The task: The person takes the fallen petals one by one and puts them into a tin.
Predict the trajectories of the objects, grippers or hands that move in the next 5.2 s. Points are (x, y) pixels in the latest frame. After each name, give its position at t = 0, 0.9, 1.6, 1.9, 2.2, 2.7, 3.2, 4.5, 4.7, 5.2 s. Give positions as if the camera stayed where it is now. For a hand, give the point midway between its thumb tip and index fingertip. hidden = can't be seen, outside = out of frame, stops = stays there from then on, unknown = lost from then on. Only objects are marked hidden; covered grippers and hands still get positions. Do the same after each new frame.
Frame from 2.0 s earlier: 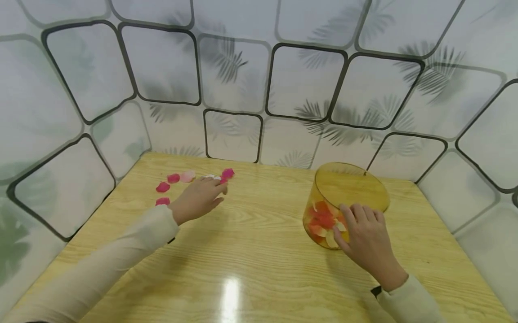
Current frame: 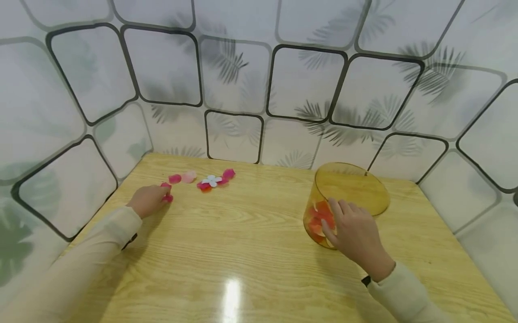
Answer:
deep pink petal: (168, 198) (175, 197) (234, 160) (309, 161) (329, 197) hidden hidden hidden hidden hidden
deep pink petal: (166, 186) (166, 186) (166, 186) (166, 186) (166, 186) (166, 186) hidden (164, 188) (164, 189) (201, 164)
left hand: (169, 198) (178, 201) (237, 166) (310, 166) (331, 177) (277, 185) (186, 178) (168, 187) (166, 189) (200, 167)
right hand: (327, 212) (341, 218) stops

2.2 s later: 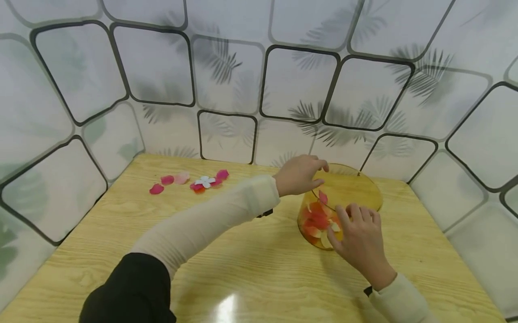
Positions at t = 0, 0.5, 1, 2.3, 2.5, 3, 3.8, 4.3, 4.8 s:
deep pink petal: (156, 189) (156, 189) hidden (156, 190) (156, 191) (193, 165) (331, 183) hidden hidden
left hand: (324, 177) (271, 186) (179, 179) (160, 188) (158, 191) (193, 168) (328, 182) (315, 178) (223, 182)

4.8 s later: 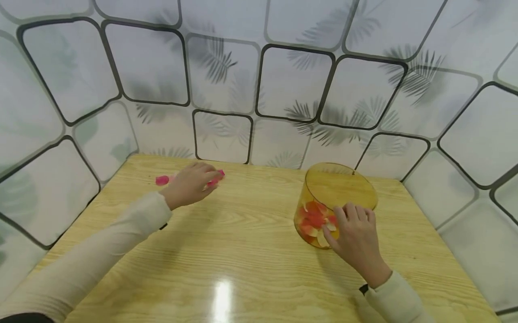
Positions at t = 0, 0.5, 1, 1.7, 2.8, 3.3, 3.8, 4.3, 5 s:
deep pink petal: (162, 180) (162, 180) (163, 180) (239, 157) hidden hidden hidden hidden hidden
left hand: (220, 182) (165, 180) (165, 183) (244, 161) (335, 186) (314, 190) (211, 190) (196, 181) (199, 183)

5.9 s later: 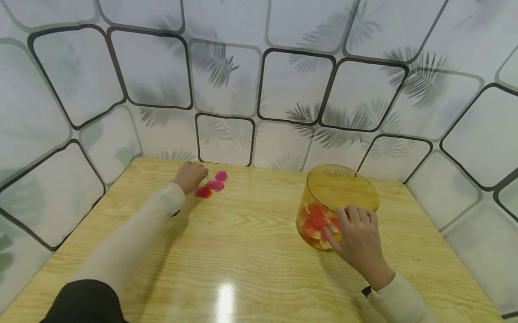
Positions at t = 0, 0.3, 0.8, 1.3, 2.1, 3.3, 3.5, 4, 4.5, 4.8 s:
white flower-shaped petal: (216, 164) (218, 157) (305, 166) (308, 184) (312, 210) stops
pale pink petal: (180, 181) (180, 181) (180, 181) (180, 181) (180, 181) (183, 180) (185, 180) (250, 154) (334, 180) (344, 190)
left hand: (205, 177) (223, 160) (308, 169) (341, 183) (234, 178) (181, 181) (180, 180) (252, 156) (332, 181) (340, 190)

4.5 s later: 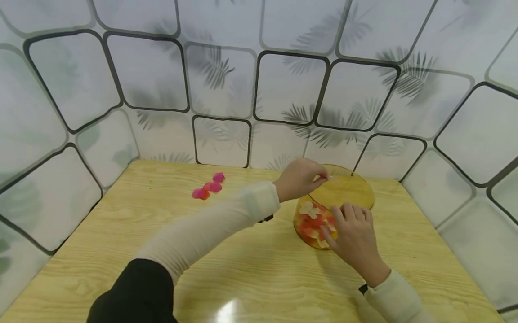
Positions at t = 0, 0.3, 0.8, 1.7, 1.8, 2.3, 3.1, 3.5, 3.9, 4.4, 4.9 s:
pale pink petal: (328, 178) (338, 187) hidden hidden hidden hidden hidden hidden hidden hidden hidden
magenta petal: (215, 188) (215, 188) (215, 188) (215, 188) (215, 187) (216, 185) (269, 153) (325, 178) hidden hidden hidden
left hand: (327, 179) (335, 188) (337, 192) (253, 169) (232, 176) (215, 186) (268, 159) (323, 181) (326, 187) (282, 158) (221, 179)

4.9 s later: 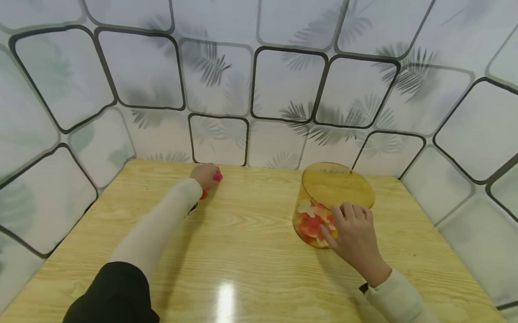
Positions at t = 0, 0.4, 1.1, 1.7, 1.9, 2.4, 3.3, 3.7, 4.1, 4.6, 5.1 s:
magenta petal: (218, 177) (217, 177) (214, 170) (255, 160) (301, 161) (334, 181) (329, 185) hidden hidden hidden hidden
left hand: (219, 178) (215, 180) (213, 171) (257, 162) (301, 165) (334, 184) (334, 185) (307, 179) (235, 185) (198, 194) (195, 192)

